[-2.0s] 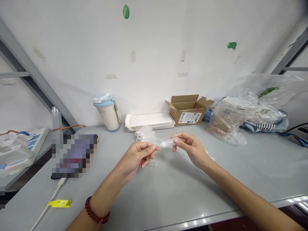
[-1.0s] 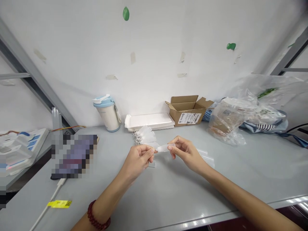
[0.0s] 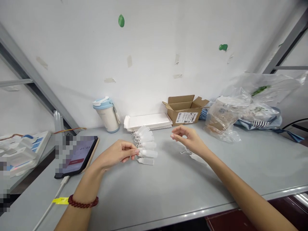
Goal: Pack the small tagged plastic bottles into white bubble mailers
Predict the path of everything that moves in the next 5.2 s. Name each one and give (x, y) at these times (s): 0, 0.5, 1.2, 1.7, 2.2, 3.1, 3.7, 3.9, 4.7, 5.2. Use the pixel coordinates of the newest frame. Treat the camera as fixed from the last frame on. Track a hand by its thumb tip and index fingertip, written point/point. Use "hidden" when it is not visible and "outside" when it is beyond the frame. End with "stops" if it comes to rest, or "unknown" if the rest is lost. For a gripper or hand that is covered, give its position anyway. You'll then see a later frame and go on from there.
small translucent tagged bottle: (149, 153) (146, 166) stops
small translucent tagged bottle: (196, 149) (196, 149) (185, 140) (161, 148) (164, 146) (164, 148) (166, 149) (166, 149) (165, 150) (163, 151)
left hand: (142, 151)/(137, 159) (140, 147)/(134, 156) (152, 146)/(147, 154) (151, 143)/(151, 143) (150, 144)/(151, 146) (153, 146)/(152, 155) (154, 149)/(154, 156) (155, 151)/(155, 158) (156, 150)/(157, 160) (157, 152)/(159, 159)
right hand: (172, 135)/(173, 134) (182, 136)/(182, 137) (181, 142)/(183, 142) (163, 148)/(159, 151) (164, 148)/(160, 152) (163, 149)/(158, 151) (163, 149)/(160, 155) (163, 150)/(159, 155) (163, 152)/(159, 156) (162, 151)/(159, 157)

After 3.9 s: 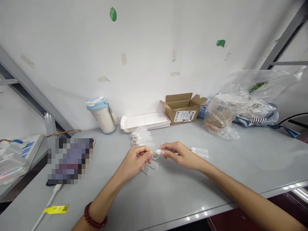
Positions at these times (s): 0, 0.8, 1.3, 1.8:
left hand: (153, 152)/(153, 160) (154, 151)/(156, 162) (156, 153)/(158, 160) (153, 152)/(156, 153)

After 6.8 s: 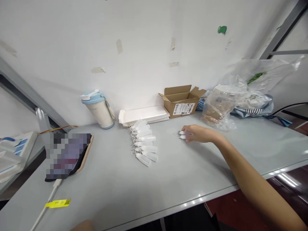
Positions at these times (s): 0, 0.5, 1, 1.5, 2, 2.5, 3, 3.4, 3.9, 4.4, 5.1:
small translucent tagged bottle: (185, 133) (185, 133) (185, 133) (185, 133) (185, 133) (185, 133) (185, 133) (185, 133) (169, 136) (167, 138) (166, 144)
right hand: (188, 140)/(182, 134) (182, 140)/(178, 133) (175, 141)/(170, 134) (171, 142)/(166, 135) (170, 142)/(166, 136) (171, 142)/(165, 136) (170, 144)/(164, 137) (170, 144)/(165, 137) (171, 138)/(165, 136) (169, 142)/(158, 130) (167, 149)/(157, 128)

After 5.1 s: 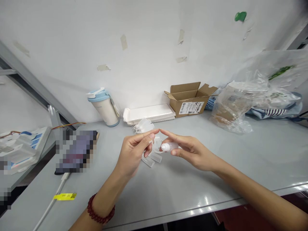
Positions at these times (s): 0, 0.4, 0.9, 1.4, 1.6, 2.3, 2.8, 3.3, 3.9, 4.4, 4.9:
small translucent tagged bottle: (169, 147) (167, 147) (169, 141) (170, 139) (168, 139) (171, 140) stops
left hand: (154, 135)/(160, 130) (157, 139)/(161, 131) (154, 135)/(160, 132) (154, 135)/(156, 133) (153, 134)/(155, 135) (153, 133)/(156, 136) (152, 134)/(155, 137) (153, 134)/(156, 137) (154, 135)/(155, 138) (157, 138)/(158, 141) (160, 139)/(162, 138)
right hand: (171, 152)/(161, 129) (169, 152)/(159, 130) (171, 145)/(163, 128) (173, 142)/(163, 129) (175, 141)/(162, 131) (172, 143)/(164, 122) (172, 142)/(164, 131) (173, 142)/(166, 136) (172, 142)/(166, 136) (173, 144)/(171, 141) (173, 142)/(171, 139)

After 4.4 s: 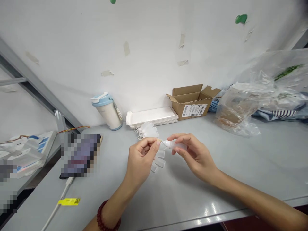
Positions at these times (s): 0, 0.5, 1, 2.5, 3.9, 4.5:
small translucent tagged bottle: hidden hidden hidden (181, 132) (174, 144) (173, 147)
left hand: (160, 142)/(161, 145) (163, 144)/(164, 142) (161, 143)/(162, 145) (146, 137)/(147, 136) (156, 143)/(158, 149) (157, 141)/(157, 153)
right hand: (176, 148)/(174, 145) (176, 146)/(174, 143) (175, 146)/(172, 144) (177, 132)/(177, 132) (175, 139)/(171, 141) (172, 143)/(169, 145)

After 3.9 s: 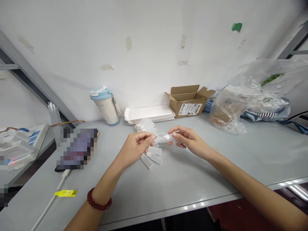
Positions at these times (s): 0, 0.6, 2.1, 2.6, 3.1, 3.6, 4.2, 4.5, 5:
small translucent tagged bottle: (172, 138) (172, 141) (169, 144) (171, 140) (169, 144) (154, 132) (153, 136) stops
left hand: (156, 137)/(157, 143) (156, 135)/(156, 146) (159, 140)/(160, 149) (156, 135)/(159, 141) (159, 140)/(158, 146) (143, 130)/(142, 136) (143, 133)/(143, 140) (141, 134)/(141, 140) (138, 132)/(136, 142)
right hand: (174, 133)/(169, 136) (171, 137)/(167, 139) (169, 138)/(167, 138) (172, 135)/(169, 136) (170, 138)/(167, 139) (175, 131)/(173, 130) (174, 132)/(173, 131) (174, 132)/(173, 131) (175, 129)/(174, 130)

